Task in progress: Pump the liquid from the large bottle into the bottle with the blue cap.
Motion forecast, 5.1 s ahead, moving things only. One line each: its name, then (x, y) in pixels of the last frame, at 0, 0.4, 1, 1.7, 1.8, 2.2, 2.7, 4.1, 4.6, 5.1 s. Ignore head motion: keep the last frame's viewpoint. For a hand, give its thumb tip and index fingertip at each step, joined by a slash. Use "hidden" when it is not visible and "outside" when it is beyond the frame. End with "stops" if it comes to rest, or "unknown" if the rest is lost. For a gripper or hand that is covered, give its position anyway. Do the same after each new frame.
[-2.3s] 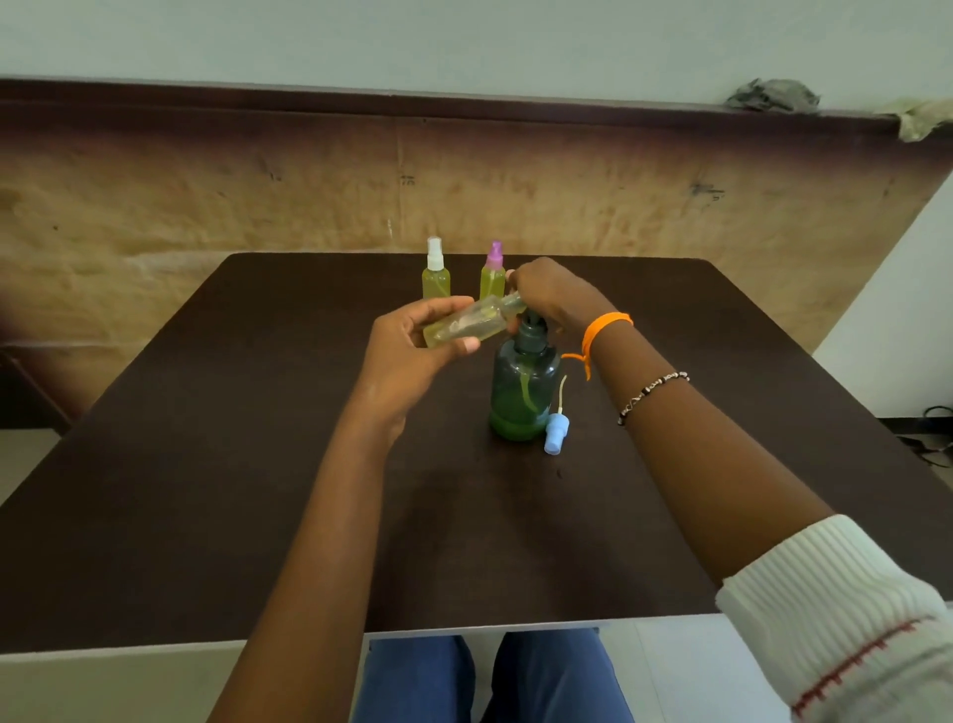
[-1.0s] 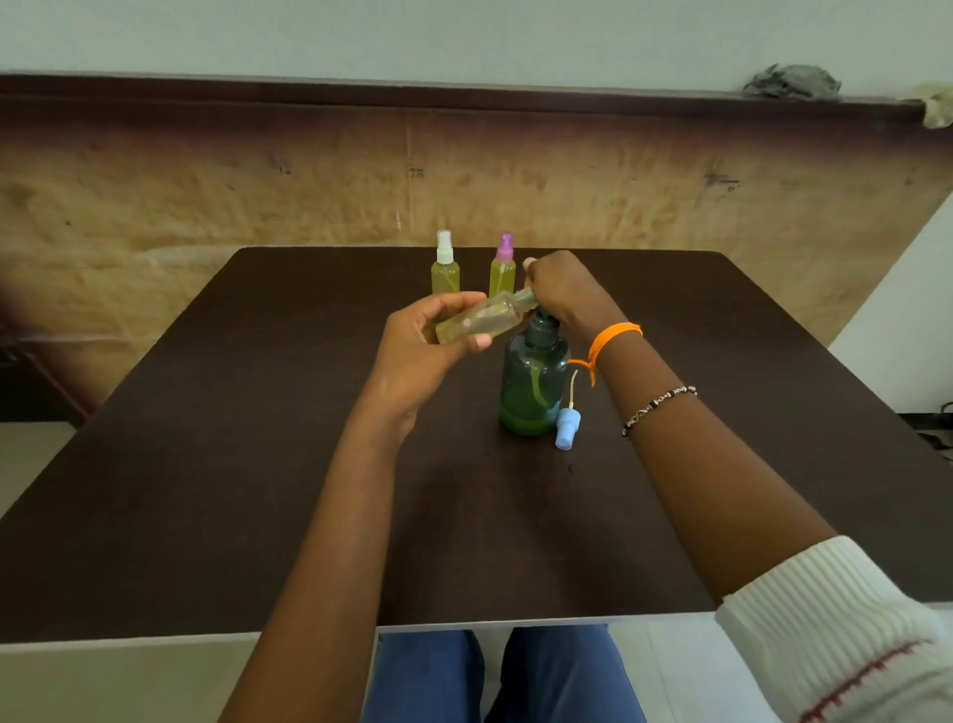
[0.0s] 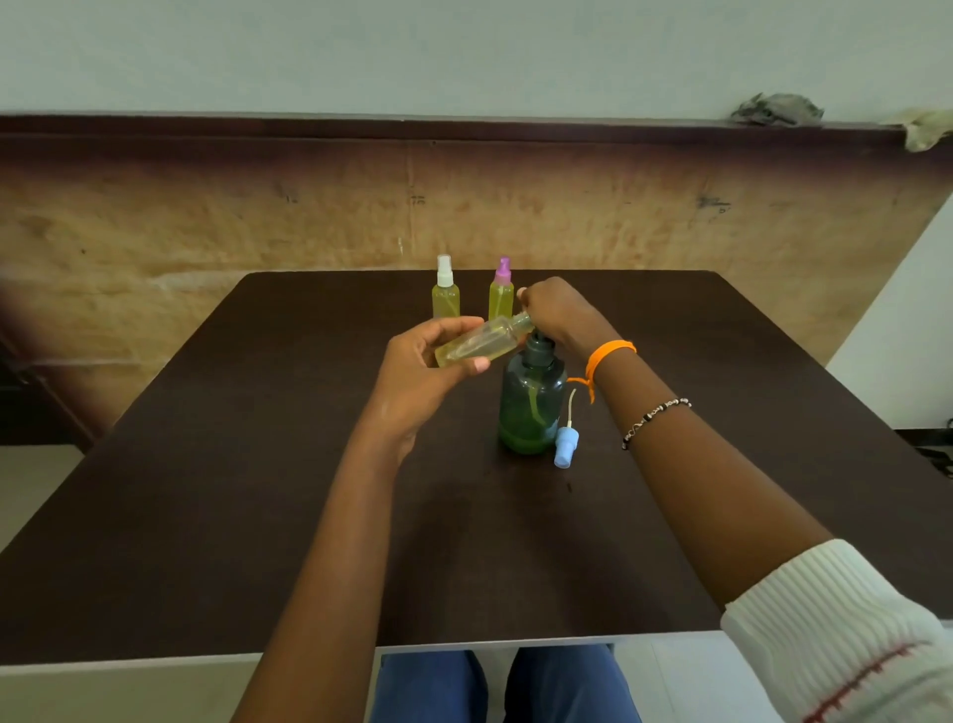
right hand: (522, 295)/(512, 302) (525, 290)/(513, 301) (540, 291)/(504, 355) (546, 305)/(520, 352) stops

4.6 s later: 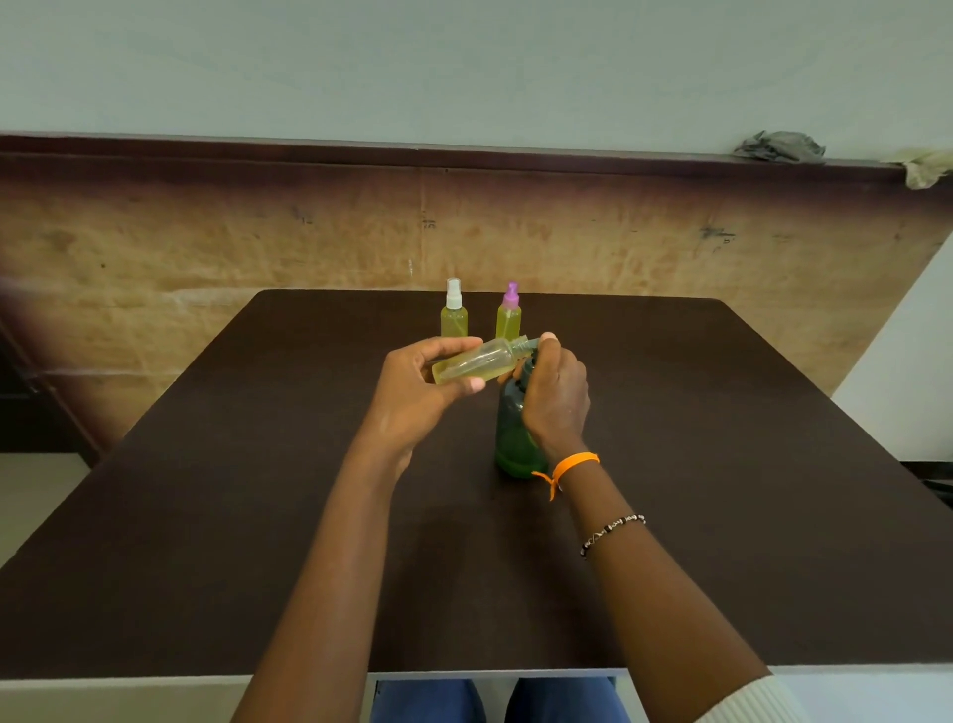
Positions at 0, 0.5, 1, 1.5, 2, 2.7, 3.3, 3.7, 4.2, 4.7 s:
right hand: (552, 329)/(525, 376) (550, 331)/(525, 376) (550, 331)/(524, 377) (546, 330)/(522, 378) (541, 325)/(513, 378) (543, 322)/(511, 380) (539, 324)/(498, 386) (541, 333)/(513, 381) (537, 329)/(506, 387) (538, 330)/(515, 383)

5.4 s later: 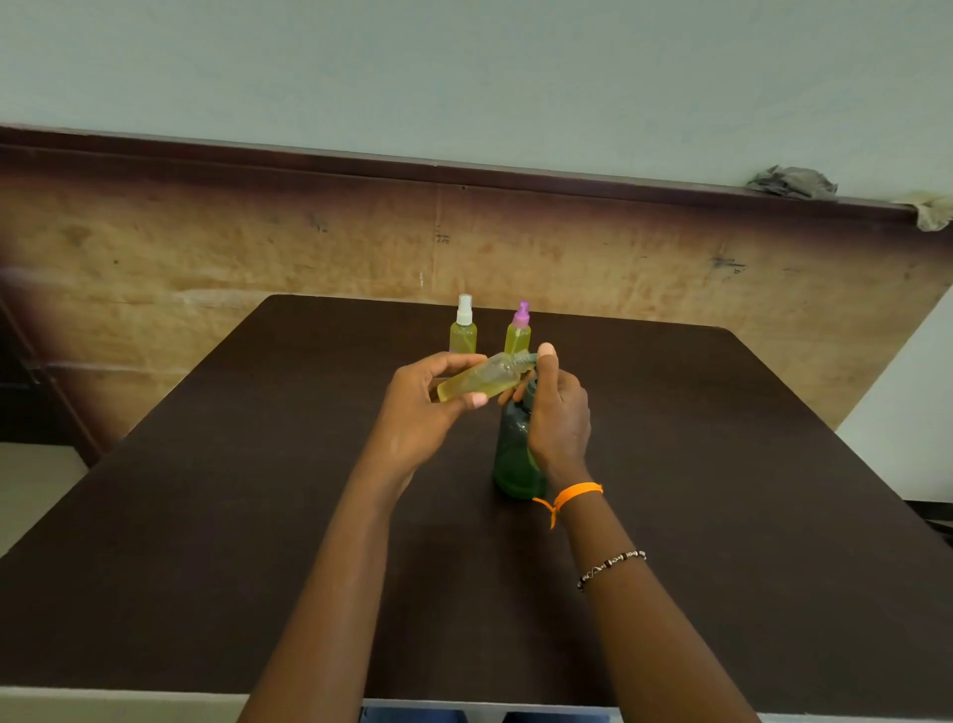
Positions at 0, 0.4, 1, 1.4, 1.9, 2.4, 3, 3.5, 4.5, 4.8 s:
right hand: (546, 343)/(512, 403) (551, 349)/(524, 400) (550, 343)/(526, 403) (554, 351)/(529, 402) (564, 347)/(540, 394) stops

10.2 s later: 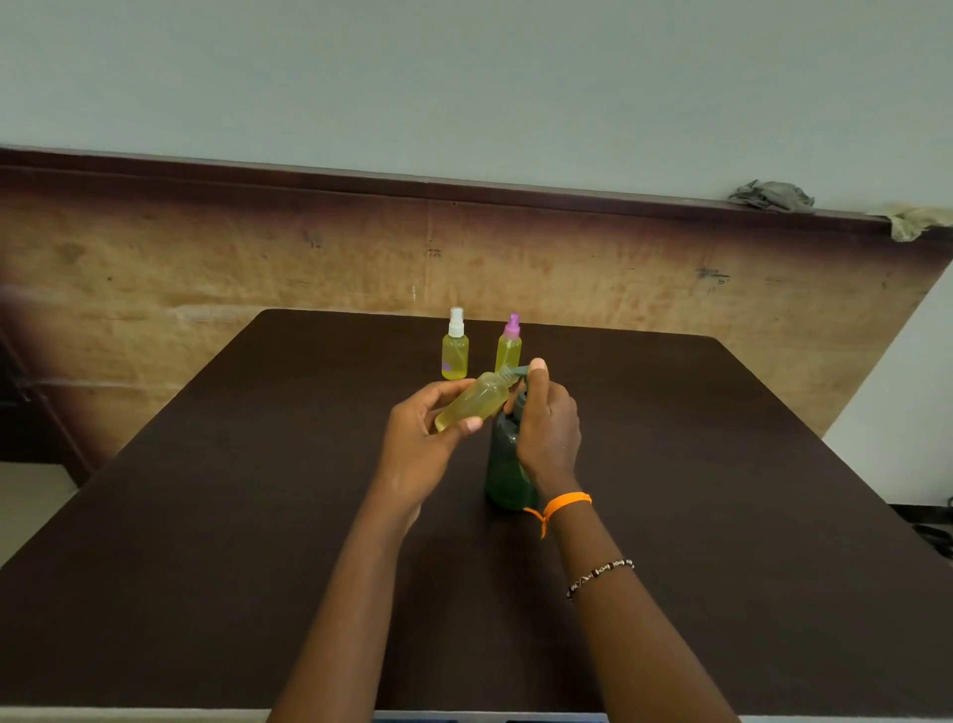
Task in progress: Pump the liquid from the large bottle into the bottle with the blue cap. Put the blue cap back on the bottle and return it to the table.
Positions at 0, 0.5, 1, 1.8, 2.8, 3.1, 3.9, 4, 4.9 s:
small clear plastic bottle: (474, 401) (478, 396) (477, 397) (477, 397) (482, 408) (473, 426) (481, 470) stops
blue spray cap with tube: hidden hidden hidden hidden hidden hidden (565, 507) (565, 507) (621, 485)
left hand: (480, 419)/(482, 378) (483, 413)/(485, 373) (483, 414)/(484, 375) (485, 412)/(483, 374) (489, 419)/(487, 385) (479, 438)/(474, 408) (491, 493)/(476, 458) stops
right hand: (539, 360)/(513, 408) (543, 356)/(518, 405) (546, 355)/(515, 404) (544, 353)/(515, 403) (543, 354)/(519, 404) (544, 353)/(515, 405) (546, 357)/(506, 377) (579, 365)/(541, 375) (620, 482)/(625, 471)

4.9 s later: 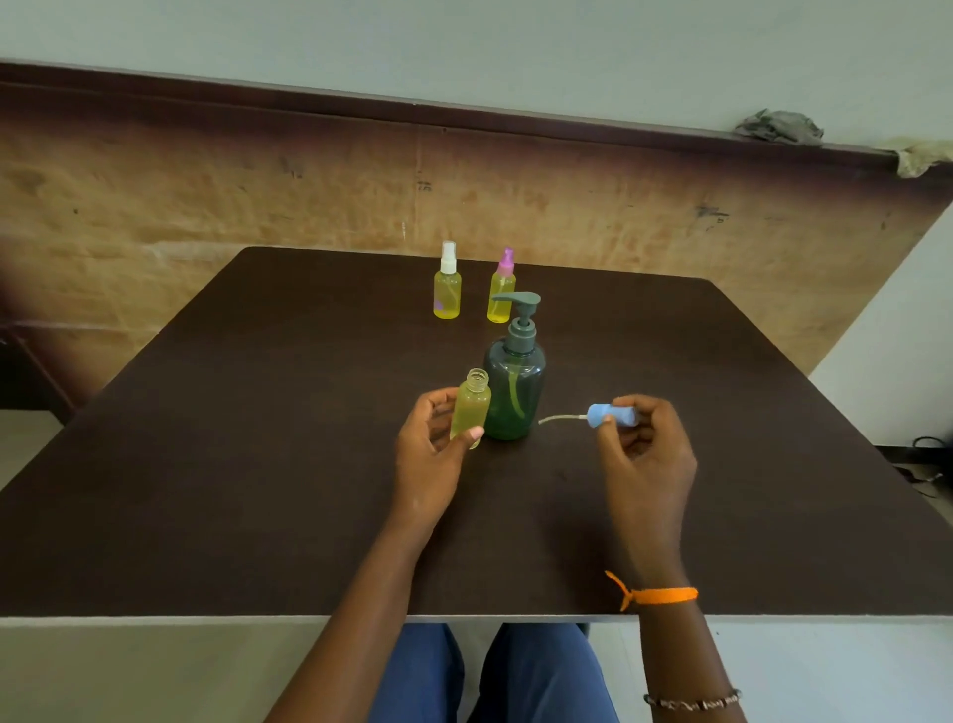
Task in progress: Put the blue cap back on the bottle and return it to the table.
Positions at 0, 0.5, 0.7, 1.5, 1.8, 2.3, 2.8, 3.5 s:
small clear plastic bottle: (469, 408) (475, 413) (482, 416) (485, 424) (487, 424) (482, 422) (492, 422) (504, 438)
blue spray cap with tube: (609, 416) (572, 368) (519, 382) (526, 388) (528, 397) (524, 393) (520, 387) (523, 372)
left hand: (479, 428)/(466, 392) (484, 435)/(475, 399) (489, 439)/(482, 402) (493, 440)/(495, 397) (495, 440)/(497, 396) (491, 435)/(494, 393) (502, 438)/(504, 394) (511, 435)/(523, 413)
right hand: (608, 415)/(613, 404) (583, 357)/(583, 347) (520, 372)/(523, 366) (492, 403)/(516, 377) (505, 397)/(542, 395) (510, 413)/(518, 377) (511, 416)/(501, 387) (507, 382)/(499, 379)

